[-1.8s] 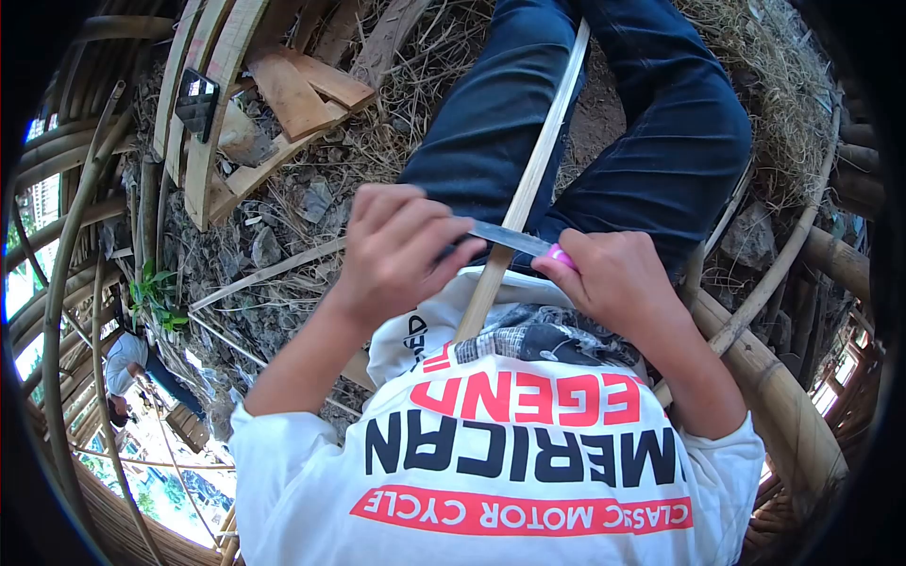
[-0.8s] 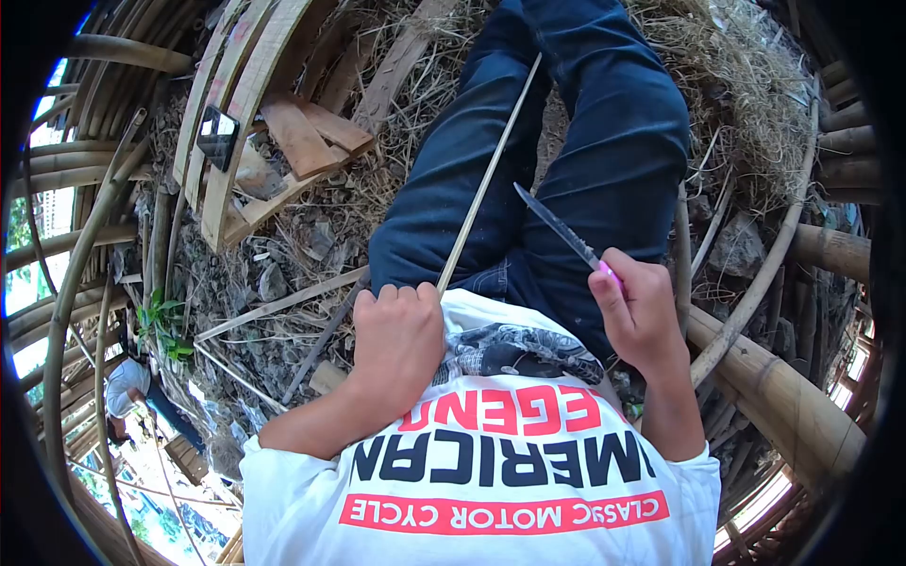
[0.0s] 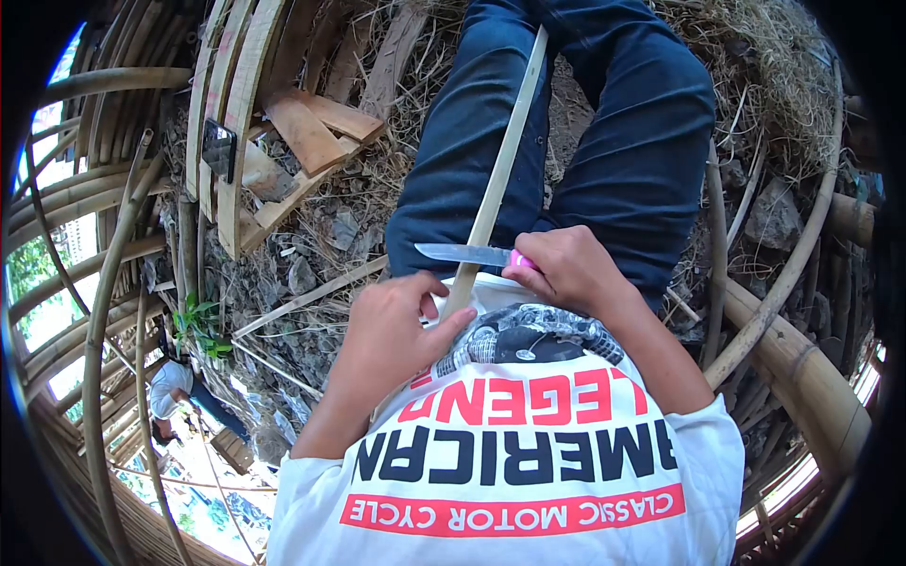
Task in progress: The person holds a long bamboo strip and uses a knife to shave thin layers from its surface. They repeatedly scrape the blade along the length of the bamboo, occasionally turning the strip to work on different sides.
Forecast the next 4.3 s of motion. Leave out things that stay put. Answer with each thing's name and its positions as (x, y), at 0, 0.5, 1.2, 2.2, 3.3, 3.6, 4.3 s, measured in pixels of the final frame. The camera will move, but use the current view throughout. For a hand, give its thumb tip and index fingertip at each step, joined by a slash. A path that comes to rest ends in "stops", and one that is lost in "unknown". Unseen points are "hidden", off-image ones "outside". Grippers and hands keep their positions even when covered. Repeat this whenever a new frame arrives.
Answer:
long bamboo strip: (500, 177) (496, 174) (470, 224) (514, 265) (561, 205) (545, 198) (567, 217)
knife with pink handle: (488, 256) (495, 240) (494, 279) (527, 218) (679, 204) (711, 226) hidden
left hand: (467, 314)/(440, 289) (455, 302)/(446, 290) (440, 329)/(436, 341) (522, 323)/(509, 329) (548, 342)/(546, 340) (554, 336)/(539, 345) (573, 319)/(547, 335)
right hand: (504, 269)/(530, 258) (506, 260)/(529, 257) (507, 304)/(529, 295) (549, 231)/(582, 240) (689, 249)/(705, 269) (723, 276)/(723, 292) unknown

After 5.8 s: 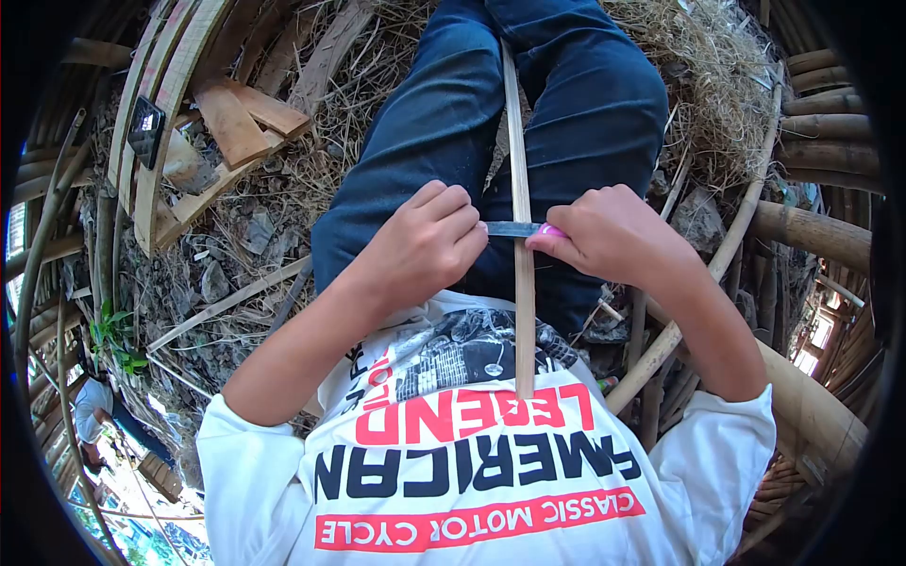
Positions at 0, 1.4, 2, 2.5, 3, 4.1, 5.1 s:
long bamboo strip: (521, 212) (521, 212) (521, 212) (514, 177) (334, 106) (453, 66) (451, 63)
knife with pink handle: (521, 229) (533, 247) (548, 249) (665, 186) (525, 18) (438, 82) (439, 57)
left hand: (468, 247)/(476, 230) (481, 262)/(491, 244) (484, 253)/(489, 229) (534, 247)/(538, 241) (278, 265)/(297, 305) (347, 210)/(331, 221) (346, 196)/(332, 203)
right hand: (533, 242)/(571, 237) (547, 259)/(585, 254) (565, 260)/(591, 262) (685, 223)/(675, 257) (559, 56)/(567, 115) (452, 91)/(482, 118) (454, 65)/(485, 95)

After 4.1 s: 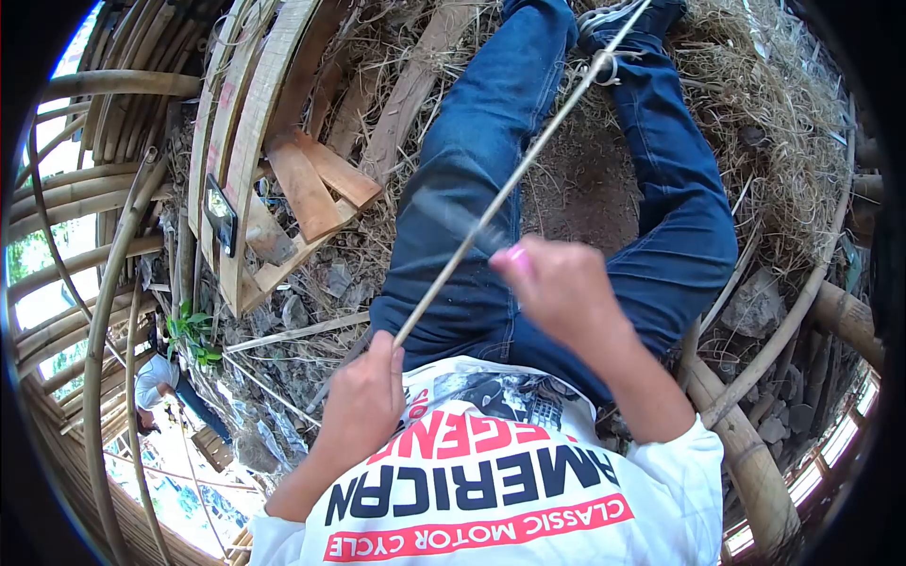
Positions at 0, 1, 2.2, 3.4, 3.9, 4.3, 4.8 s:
long bamboo strip: (503, 198) (500, 193) (485, 198) (519, 219) (509, 221) (517, 227) (515, 227)
knife with pink handle: (481, 235) (484, 201) (497, 171) (472, 269) (490, 245) (470, 267) (492, 229)
left hand: (400, 349)/(388, 355) (399, 339)/(388, 344) (388, 340)/(379, 347) (444, 349)/(428, 345) (445, 346)/(431, 342) (444, 351)/(432, 347) (441, 352)/(430, 347)
right hand: (490, 258)/(523, 267) (495, 221)/(530, 239) (505, 187)/(533, 213) (465, 283)/(520, 286) (483, 262)/(535, 268) (464, 283)/(519, 284) (487, 244)/(541, 256)

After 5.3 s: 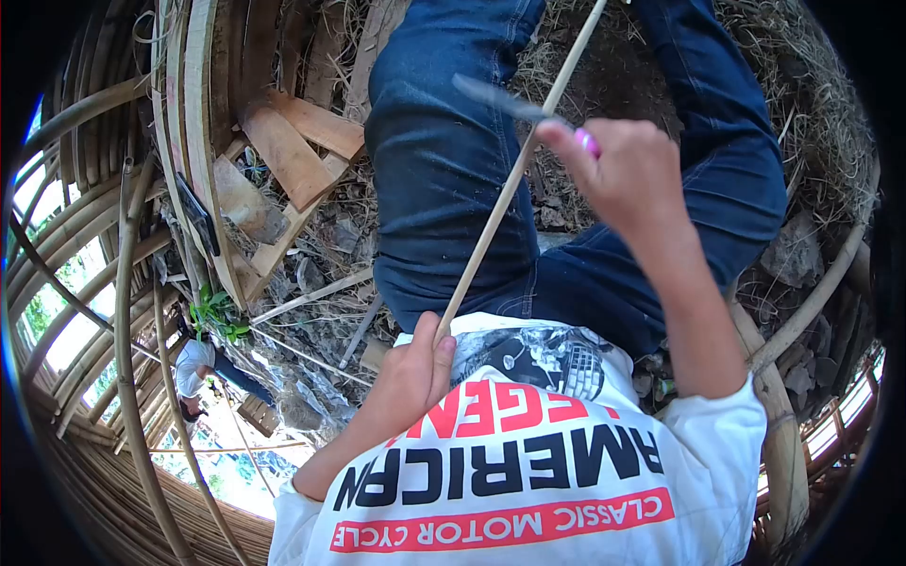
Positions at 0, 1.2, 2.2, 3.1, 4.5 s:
long bamboo strip: (515, 177) (522, 182) (515, 142) (546, 142) (509, 147)
knife with pink handle: (535, 113) (534, 118) (564, 57) (480, 233) (513, 143)
left hand: (452, 334)/(441, 328) (452, 336)/(440, 329) (439, 333)/(430, 328) (459, 326)/(457, 350) (440, 322)/(434, 350)
right hand: (531, 133)/(593, 164) (525, 145)/(588, 167) (557, 68)/(608, 110) (474, 250)/(539, 250) (506, 165)/(562, 184)

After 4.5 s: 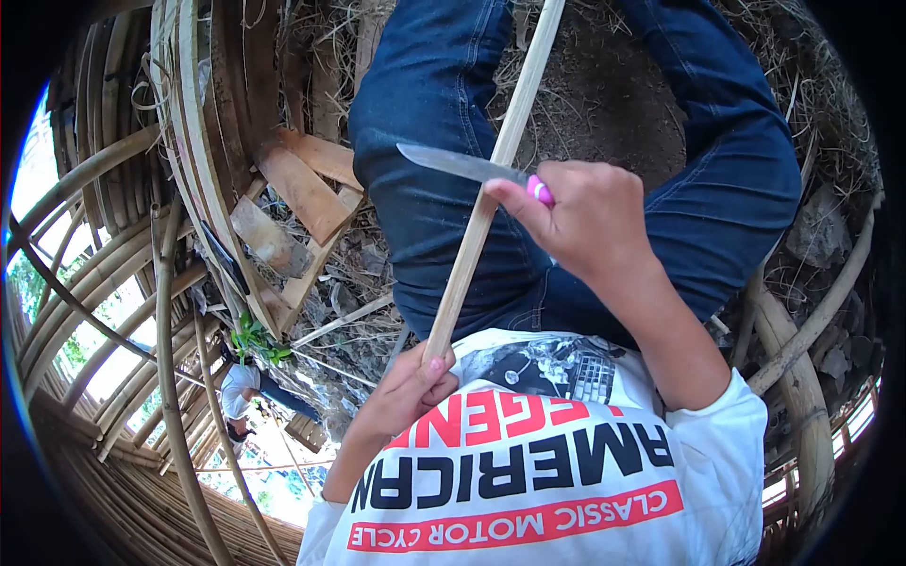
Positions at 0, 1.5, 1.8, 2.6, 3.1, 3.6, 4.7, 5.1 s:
long bamboo strip: (495, 173) (486, 168) (480, 170) (486, 172) (481, 142) (494, 134) (503, 144) (500, 146)
knife with pink handle: (493, 173) (512, 87) (513, 63) (498, 97) (504, 140) (528, 37) (505, 70) (506, 70)
left hand: (442, 349)/(443, 374) (423, 364)/(427, 382) (419, 366)/(420, 385) (416, 361)/(415, 388) (416, 327)/(415, 331) (432, 336)/(427, 336) (434, 344)/(426, 343) (436, 343)/(426, 345)
right hand: (484, 198)/(551, 205) (504, 110)/(563, 140) (509, 77)/(562, 117) (499, 107)/(551, 133) (497, 153)/(561, 178) (523, 46)/(583, 76) (499, 78)/(563, 91) (503, 94)/(565, 90)

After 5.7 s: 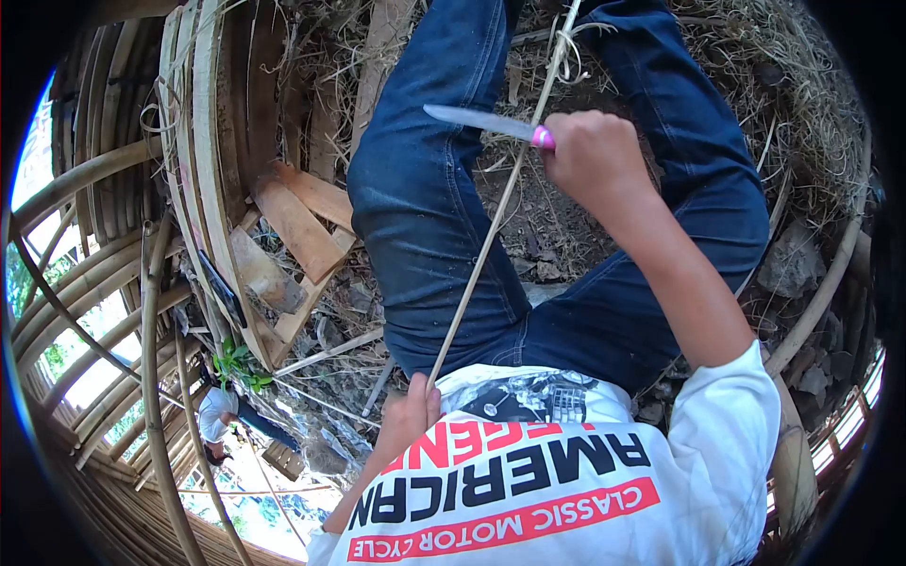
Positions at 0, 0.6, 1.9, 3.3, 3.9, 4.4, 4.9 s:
long bamboo strip: (507, 195) (498, 207) (502, 217) (498, 184) (450, 203) (445, 212) (436, 234)
knife with pink handle: (510, 127) (532, 98) (528, 112) (559, 133) (494, 151) (461, 182) (443, 207)
left hand: (437, 385)/(427, 385) (437, 382)/(429, 383) (438, 386)/(434, 387) (432, 372)/(426, 386) (370, 408)/(371, 396) (367, 406)/(371, 399) (365, 407)/(376, 403)
right hand: (547, 126)/(560, 132) (562, 106)/(578, 117) (563, 108)/(574, 114) (589, 163)/(593, 157) (525, 190)/(518, 182) (491, 222)/(489, 211) (477, 237)/(474, 220)

